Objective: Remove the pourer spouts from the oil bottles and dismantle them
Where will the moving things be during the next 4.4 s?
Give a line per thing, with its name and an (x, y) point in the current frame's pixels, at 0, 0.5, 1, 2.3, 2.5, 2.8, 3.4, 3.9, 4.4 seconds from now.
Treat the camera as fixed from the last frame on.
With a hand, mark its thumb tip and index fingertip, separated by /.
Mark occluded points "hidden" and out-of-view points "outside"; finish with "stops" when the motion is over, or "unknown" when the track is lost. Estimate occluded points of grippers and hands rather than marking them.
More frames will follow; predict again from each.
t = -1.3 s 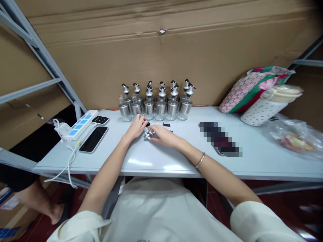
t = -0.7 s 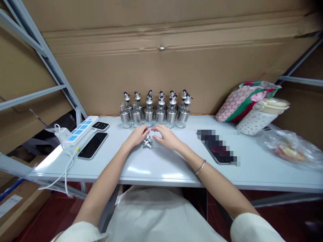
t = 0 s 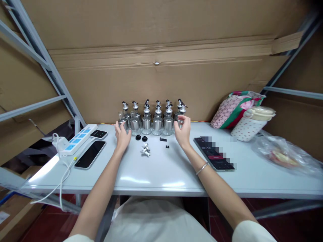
glass oil bottle with steel sleeve: (146, 124) (147, 126) (153, 126) (156, 149) (157, 149) (158, 147) (151, 130) (149, 122) (148, 123)
silver pourer spout body: (146, 110) (147, 110) (161, 109) (157, 128) (159, 128) (162, 126) (182, 116) (176, 118) (173, 119)
black spout lever: (146, 105) (147, 106) (164, 104) (158, 124) (161, 123) (166, 122) (187, 113) (180, 114) (177, 115)
black rubber stopper: hidden hidden hidden hidden hidden hidden (177, 119) (172, 121) (169, 123)
left hand: (130, 130)/(126, 122) (148, 138)/(148, 140) (146, 151)/(147, 151) (161, 155)/(158, 138) (163, 156)/(159, 140) (165, 157)/(159, 136) (158, 135)/(149, 124) (151, 120)/(148, 117) (149, 125)/(144, 113)
right hand: (174, 120)/(177, 115) (142, 110)/(145, 106) (157, 110)/(157, 108) (155, 132)/(156, 129) (157, 131)/(158, 128) (162, 128)/(162, 129) (184, 115)/(180, 119) (176, 115)/(175, 120) (172, 116)/(171, 120)

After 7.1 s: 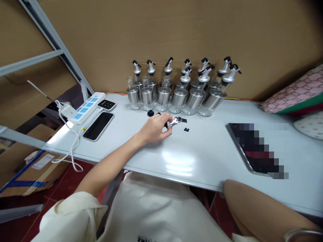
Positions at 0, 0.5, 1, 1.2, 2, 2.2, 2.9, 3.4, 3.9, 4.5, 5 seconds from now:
silver pourer spout body: (172, 124) (173, 123) (173, 125) (173, 123) (178, 132) (176, 130) (177, 131) (171, 125) (172, 126) (172, 129) (172, 129)
black spout lever: (177, 120) (179, 119) (179, 120) (179, 117) (181, 127) (182, 123) (188, 116) (187, 116) (180, 126) (181, 125) (183, 119)
small black spout cap: hidden hidden hidden hidden hidden hidden (181, 125) (175, 118) (176, 120) (177, 123) (177, 123)
left hand: (168, 127)/(170, 124) (169, 127)/(172, 124) (180, 132)/(173, 125) (179, 129)/(172, 122) (184, 138)/(181, 133) (184, 136)/(180, 128) (187, 134)/(174, 136) (177, 125)/(168, 128) (180, 126)/(171, 129) (179, 129)/(170, 131) (179, 129)/(169, 131)

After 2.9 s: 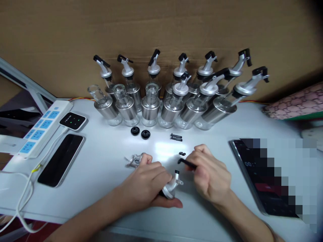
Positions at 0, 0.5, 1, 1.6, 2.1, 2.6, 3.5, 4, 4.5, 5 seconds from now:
silver pourer spout body: (172, 186) (161, 177) (164, 184) stops
black spout lever: (187, 163) (183, 144) (174, 151) (175, 151) (178, 143) (183, 141) (182, 142) (177, 140) stops
black rubber stopper: (163, 194) (152, 184) (153, 191) (154, 192) (153, 192) (154, 191) stops
small black spout cap: (177, 172) (167, 162) (170, 168) (170, 170) stops
small black spout cap: (181, 153) (181, 153) (181, 153) (181, 153) (181, 153) (181, 153) (181, 153) (181, 153) (181, 153) (173, 156)
left hand: (188, 209)/(166, 188) (172, 190)/(158, 177) (176, 196)/(162, 182) (175, 194)/(160, 184) stops
right hand: (199, 170)/(184, 172) (190, 140)/(193, 155) (186, 148)/(178, 148) (178, 157)/(173, 156) (180, 149)/(177, 151) (194, 140)/(189, 140) (185, 143)/(186, 146) (183, 145)/(177, 141) (182, 145)/(176, 141) (175, 157)/(173, 154)

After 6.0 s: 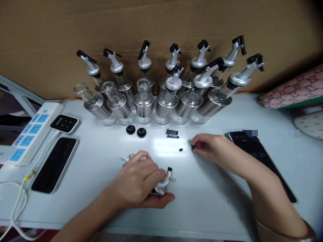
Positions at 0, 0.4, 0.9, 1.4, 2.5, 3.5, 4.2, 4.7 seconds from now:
silver pourer spout body: (164, 184) (164, 183) (163, 183) (161, 177) (173, 188) (163, 171) stops
black rubber stopper: (154, 192) (153, 190) (153, 190) (153, 184) hidden (150, 162) stops
small black spout cap: (170, 169) (169, 168) (169, 168) (167, 162) hidden hidden (183, 151) (184, 153)
small black spout cap: (193, 147) (183, 148) (182, 149) (181, 152) hidden (180, 153) stops
left hand: (173, 190)/(160, 183) (172, 189)/(161, 182) (172, 188)/(160, 181) (171, 183)/(160, 174) (185, 214)/(166, 185) (155, 167)/(161, 167) stops
right hand: (197, 149)/(193, 149) (189, 148)/(185, 150) (184, 150)/(178, 149) (182, 154)/(176, 153) (173, 170)/(183, 184) (190, 137)/(189, 146) (188, 150)/(180, 152) (188, 158)/(182, 153)

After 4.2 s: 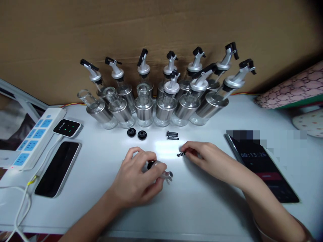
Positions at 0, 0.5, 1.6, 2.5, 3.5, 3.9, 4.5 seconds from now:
silver pourer spout body: (165, 174) (164, 173) (159, 162) (164, 165) (170, 165) (168, 162) (171, 165)
black rubber stopper: (151, 165) (151, 164) hidden (170, 162) (178, 159) (178, 158) (180, 163)
left hand: (157, 170)/(163, 168) (158, 170)/(164, 169) (158, 163)/(160, 161) (166, 170)/(165, 166) (165, 171)/(163, 167) (164, 167)/(161, 159) (165, 168)/(161, 167)
right hand: (188, 152)/(181, 154) (189, 159)/(183, 154) (189, 156)/(179, 149) (173, 168)/(168, 161) (177, 161)/(169, 160) (175, 158)/(174, 158) (176, 158)/(179, 170)

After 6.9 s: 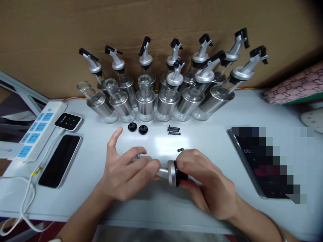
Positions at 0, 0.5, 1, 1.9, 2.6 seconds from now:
silver pourer spout body: (169, 173) (153, 169) (138, 158) (137, 158) (134, 144)
black rubber stopper: (181, 174) (164, 169) (149, 157) (145, 161) (159, 138)
left hand: (157, 170)/(154, 165) (145, 171)/(142, 163) (131, 166)/(132, 159) (127, 148)/(122, 171) (130, 142)/(130, 147)
right hand: (183, 177)/(173, 171) (166, 175)/(157, 170) (148, 157)/(144, 155) (151, 169)/(142, 168) (164, 146)/(157, 143)

